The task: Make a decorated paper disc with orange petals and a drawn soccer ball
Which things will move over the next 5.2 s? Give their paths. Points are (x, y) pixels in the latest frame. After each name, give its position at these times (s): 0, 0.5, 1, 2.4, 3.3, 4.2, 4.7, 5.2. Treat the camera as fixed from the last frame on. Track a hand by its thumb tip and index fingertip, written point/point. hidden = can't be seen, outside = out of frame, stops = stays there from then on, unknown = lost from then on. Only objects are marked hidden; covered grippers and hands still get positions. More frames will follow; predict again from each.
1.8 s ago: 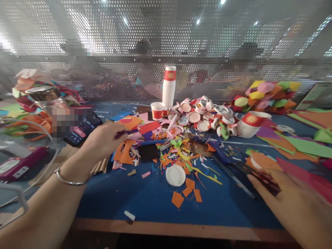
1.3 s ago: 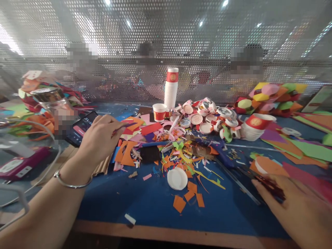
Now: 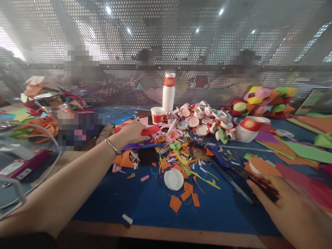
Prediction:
small thread snips: (259, 184) (262, 184) (262, 184) (209, 180) (203, 184) stops
purple paper piece: hidden hidden hidden (175, 154) (183, 162) (184, 163) (183, 164) (185, 168)
left hand: (150, 136)/(146, 135) (140, 138)/(151, 136) (148, 138)/(153, 138) (170, 151)/(173, 151) (186, 166)/(184, 160) (191, 169)/(185, 162) (191, 169)/(185, 161) (193, 172)/(184, 163)
right hand: (254, 182)/(259, 182) (254, 183)/(260, 183) (255, 183)/(260, 183) (207, 185)/(202, 177) (202, 184)/(197, 182) (204, 185)/(200, 186) (204, 185)/(200, 186) (204, 184)/(200, 191)

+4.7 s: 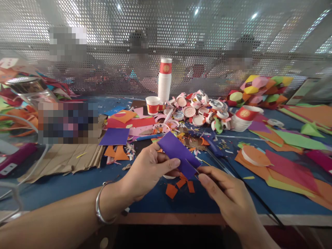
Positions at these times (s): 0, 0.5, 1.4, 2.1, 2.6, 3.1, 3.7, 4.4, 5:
purple paper piece: (179, 154) (180, 158) (182, 160) (182, 163) (185, 163) (187, 168) (189, 169) (194, 181) (198, 188)
left hand: (187, 159)/(180, 152) (189, 162)/(179, 153) (193, 166)/(182, 158) (190, 162)/(184, 161) (190, 161)/(185, 161) (199, 166)/(193, 178) (194, 163)/(192, 178) (197, 169)/(194, 179) (203, 176)/(198, 187)
right hand: (199, 173)/(194, 175) (199, 173)/(195, 179) (201, 176)/(199, 188) (198, 174)/(194, 184) (199, 174)/(193, 182) (199, 175)/(189, 179) (199, 175)/(191, 182) (199, 177)/(190, 177) (198, 179)/(192, 179)

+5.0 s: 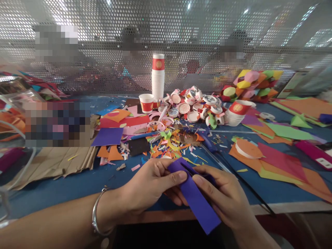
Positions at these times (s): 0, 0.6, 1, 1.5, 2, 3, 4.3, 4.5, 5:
small thread snips: (190, 173) (190, 172) (193, 170) (184, 173) (189, 167) (196, 164) (195, 171) stops
purple paper piece: (191, 185) (190, 165) (191, 165) (184, 171) (176, 146) (172, 181) (181, 190) (173, 186) (178, 169)
purple paper strip: hidden (198, 212) (138, 157) (128, 151) stops
left hand: (195, 173)/(191, 184) (200, 184)/(192, 199) (142, 150)/(141, 148) (180, 173)/(185, 161) (170, 153)/(167, 156) (183, 165)/(179, 175) (188, 177)/(179, 189) (184, 173)/(178, 184) (179, 169)/(172, 175)
right hand: (192, 176)/(186, 176) (192, 176)/(184, 175) (193, 171)/(185, 172) (181, 178)/(176, 175) (190, 174)/(188, 169) (194, 169)/(190, 169) (196, 173)/(192, 183) (197, 172)/(191, 183) (195, 174)/(192, 187)

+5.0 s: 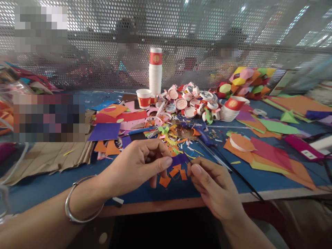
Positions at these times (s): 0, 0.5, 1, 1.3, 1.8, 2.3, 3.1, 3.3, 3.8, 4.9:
small thread snips: (191, 162) (186, 162) (185, 162) (189, 165) (194, 160) (193, 157) (188, 162) (188, 162) (188, 161) (180, 166)
purple paper piece: (175, 160) (168, 158) (167, 169) (165, 165) (170, 152) (160, 138) (165, 146) (165, 147) (164, 143) (162, 144)
left hand: (176, 160)/(170, 166) (167, 157)/(164, 162) (174, 169)/(177, 173) (173, 169)/(176, 168) (180, 158)/(175, 154) (171, 143)/(166, 149) (175, 151)/(174, 152) (175, 151)/(175, 153) (173, 147)/(171, 151) (168, 151)/(162, 157)
right hand: (192, 165)/(188, 178) (189, 165)/(188, 179) (184, 167)/(184, 173) (179, 170)/(183, 175) (184, 163)/(188, 171) (191, 163)/(187, 169) (187, 165)/(184, 174) (187, 165)/(184, 173) (191, 163)/(189, 178) (179, 169)/(183, 185)

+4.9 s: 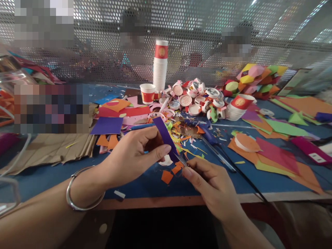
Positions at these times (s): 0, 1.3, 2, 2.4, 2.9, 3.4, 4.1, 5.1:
small thread snips: (184, 163) (186, 163) (187, 161) (189, 159) (188, 159) (192, 156) (194, 166) (198, 161)
purple paper piece: (166, 139) (168, 140) (166, 144) (168, 147) (171, 152) (166, 148) (164, 146) (175, 135)
left hand: (172, 147)/(165, 153) (176, 148)/(173, 148) (182, 149)/(177, 155) (183, 151)/(181, 158) (187, 158)/(186, 165) (183, 156)/(177, 161) (179, 164)/(177, 164) (183, 153)/(179, 154)
right hand: (182, 166)/(186, 182) (185, 165)/(189, 181) (188, 166)/(187, 180) (187, 165)/(191, 181) (189, 164)/(187, 177) (192, 160)/(190, 169) (180, 168)/(183, 168) (189, 162)/(187, 167)

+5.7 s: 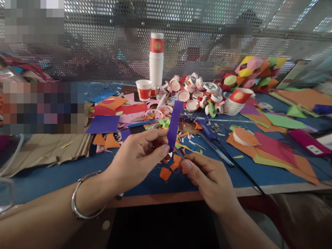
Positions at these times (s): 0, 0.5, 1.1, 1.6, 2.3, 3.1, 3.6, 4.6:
small thread snips: (181, 155) (181, 155) (181, 156) (182, 155) (186, 157) (189, 155) (188, 159) (187, 158)
purple paper piece: (174, 125) (175, 126) (174, 128) (165, 131) (162, 147) (161, 139) (165, 146) (165, 152)
left hand: (172, 147)/(174, 144) (175, 149)/(175, 143) (176, 139)/(169, 145) (175, 144)/(169, 146) (183, 156)/(174, 157) (177, 149)/(173, 151) (187, 157)/(181, 161) (190, 162)/(181, 164)
right hand: (181, 160)/(183, 175) (182, 160)/(183, 175) (181, 161)/(183, 176) (183, 161)/(182, 175) (186, 162)/(184, 176) (191, 158)/(189, 168) (187, 164)/(183, 175) (187, 167)/(185, 175)

